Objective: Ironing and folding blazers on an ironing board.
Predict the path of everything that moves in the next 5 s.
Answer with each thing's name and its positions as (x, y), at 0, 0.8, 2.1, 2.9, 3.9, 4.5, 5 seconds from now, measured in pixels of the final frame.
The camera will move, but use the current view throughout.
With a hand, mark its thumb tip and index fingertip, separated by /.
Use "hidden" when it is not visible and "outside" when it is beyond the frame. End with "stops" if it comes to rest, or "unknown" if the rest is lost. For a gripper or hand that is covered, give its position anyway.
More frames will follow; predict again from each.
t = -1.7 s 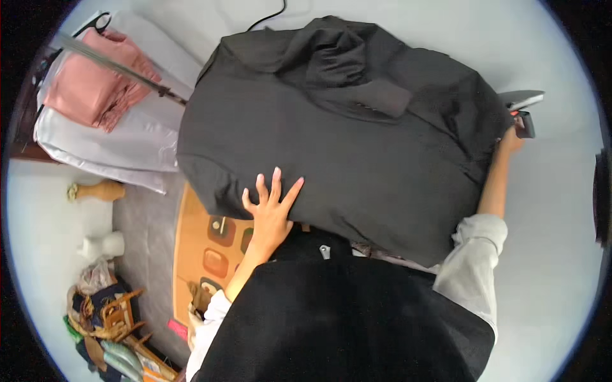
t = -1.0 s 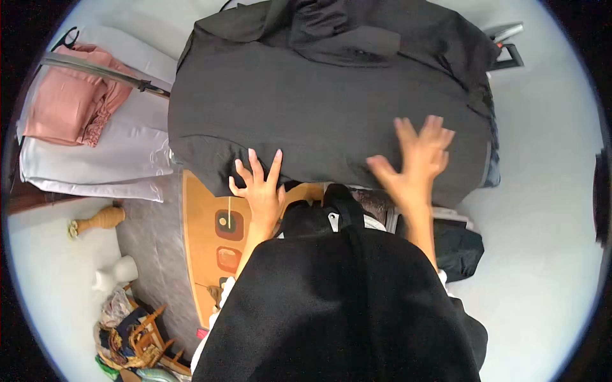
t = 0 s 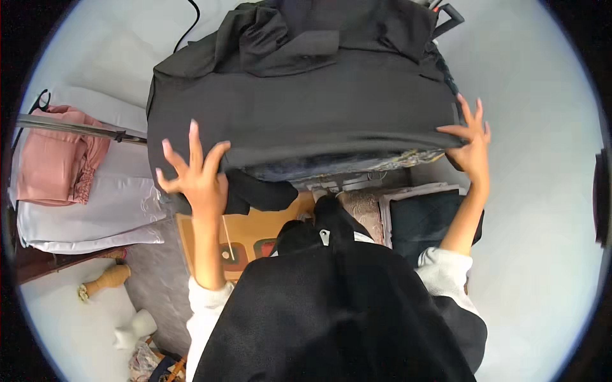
black blazer: (301, 86) (291, 80) (274, 64) (277, 76) (284, 90) (285, 94) (285, 100)
left hand: (211, 168)/(223, 145) (245, 79)/(241, 68) (181, 81)/(162, 93) (159, 132)/(145, 144) (167, 175)/(167, 146) (165, 145)/(156, 132) (169, 153)/(162, 142)
right hand: (450, 148)/(441, 129) (267, 196)/(257, 159) (330, 109)/(339, 76) (404, 125)/(397, 92) (458, 146)/(450, 114) (359, 38)/(328, 14) outside

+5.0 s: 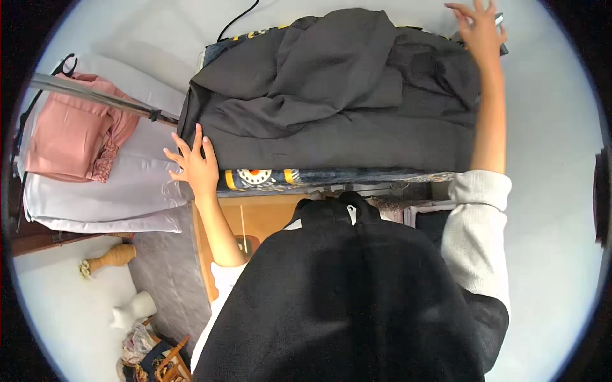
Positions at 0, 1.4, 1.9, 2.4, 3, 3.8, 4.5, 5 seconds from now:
black blazer: (335, 103) (343, 104) (342, 114) (346, 118) (347, 113) (350, 104) (349, 107) (357, 103)
left hand: (207, 141)/(198, 128) (220, 124)/(210, 101) (216, 136)/(211, 114) (284, 178)/(279, 135) (299, 91)/(322, 60) (292, 46)/(279, 2) (250, 60)/(234, 56) (280, 75)/(254, 59)
right hand: (454, 18)/(446, 7) (468, 166)/(466, 137) (470, 182)/(463, 155) (480, 180)/(475, 149) (461, 96)/(465, 76) (479, 87)/(484, 84) (477, 92)/(475, 96) (508, 75)/(513, 68)

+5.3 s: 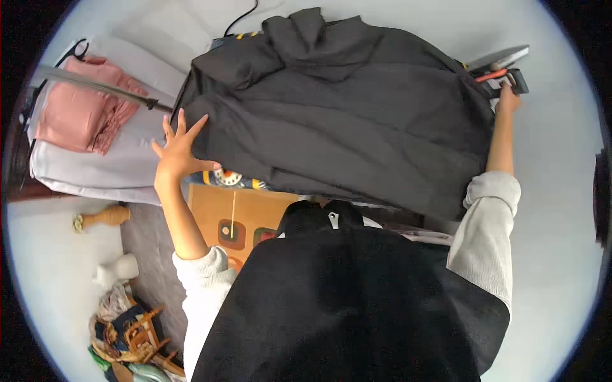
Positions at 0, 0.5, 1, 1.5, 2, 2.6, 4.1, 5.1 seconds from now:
clothes iron: (499, 73) (527, 113) (375, 182) (404, 176) (450, 168) (403, 166) (487, 46) (500, 45)
left hand: (212, 173)/(203, 120) (223, 165)/(201, 112) (270, 187)/(271, 144) (278, 196)/(288, 149) (278, 183)/(287, 158) (280, 182)/(285, 157) (300, 193)/(292, 160) (242, 7)/outside
right hand: (500, 80)/(503, 79) (558, 131)/(572, 111) (380, 158)/(382, 161) (421, 174)/(417, 155) (463, 177)/(461, 161) (396, 147)/(392, 143) (492, 67)/(492, 65) (495, 81)/(507, 84)

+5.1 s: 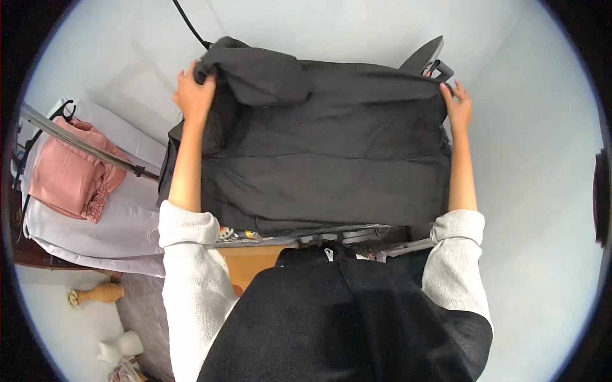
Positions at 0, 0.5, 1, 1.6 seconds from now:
black blazer: (311, 148) (301, 145) (298, 149) (314, 147)
left hand: (212, 72)/(195, 60) (142, 91)/(149, 90) (130, 90)/(142, 87) (154, 71)/(163, 70)
right hand: (438, 87)/(450, 85) (483, 79)/(478, 71) (473, 85)/(472, 76) (474, 107)/(474, 99)

